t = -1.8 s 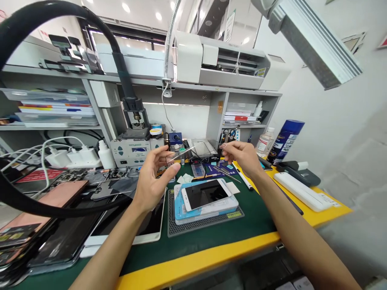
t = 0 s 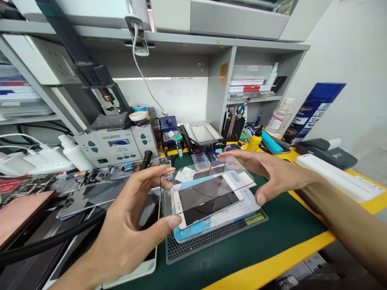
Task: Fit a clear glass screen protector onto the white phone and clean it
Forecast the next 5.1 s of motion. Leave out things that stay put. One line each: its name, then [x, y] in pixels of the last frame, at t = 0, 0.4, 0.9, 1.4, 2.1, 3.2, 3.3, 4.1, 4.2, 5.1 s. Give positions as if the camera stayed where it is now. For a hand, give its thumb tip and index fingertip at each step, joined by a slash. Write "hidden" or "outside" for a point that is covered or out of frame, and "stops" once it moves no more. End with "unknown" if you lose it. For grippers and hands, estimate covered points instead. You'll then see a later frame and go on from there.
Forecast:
clear glass screen protector: [209, 188] [207, 191] [211, 194] [211, 198] stops
left hand: [173, 208]/[167, 170] [174, 217]/[167, 177] [176, 226]/[169, 181] [175, 226]/[177, 181] [173, 227]/[179, 185] [173, 227]/[180, 185] [173, 227]/[180, 185] [175, 229]/[181, 188] stops
right hand: [257, 204]/[221, 156] [251, 195]/[225, 157] [252, 200]/[227, 163] [252, 204]/[225, 167] [247, 201]/[224, 168] [248, 200]/[224, 167] [247, 200]/[224, 166] [249, 201]/[224, 167] [249, 202]/[224, 167] [249, 205]/[224, 170]

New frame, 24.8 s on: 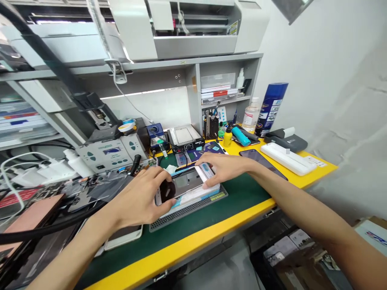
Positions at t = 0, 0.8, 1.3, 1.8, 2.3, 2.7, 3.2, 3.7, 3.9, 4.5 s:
left hand: [175, 198]/[171, 185] [173, 196]/[169, 182] [171, 199]/[169, 177] [169, 200]/[167, 171] [167, 198]/[167, 173] [160, 194]/[164, 171] [153, 199]/[170, 192] [156, 202]/[173, 195] stops
right hand: [206, 189]/[195, 166] [204, 188]/[195, 164] [196, 191]/[183, 166] [185, 196]/[172, 171] [187, 194]/[172, 172] [185, 191]/[172, 170] [193, 146]/[194, 149] [192, 153]/[206, 157] [191, 154]/[204, 158] [190, 154]/[203, 160]

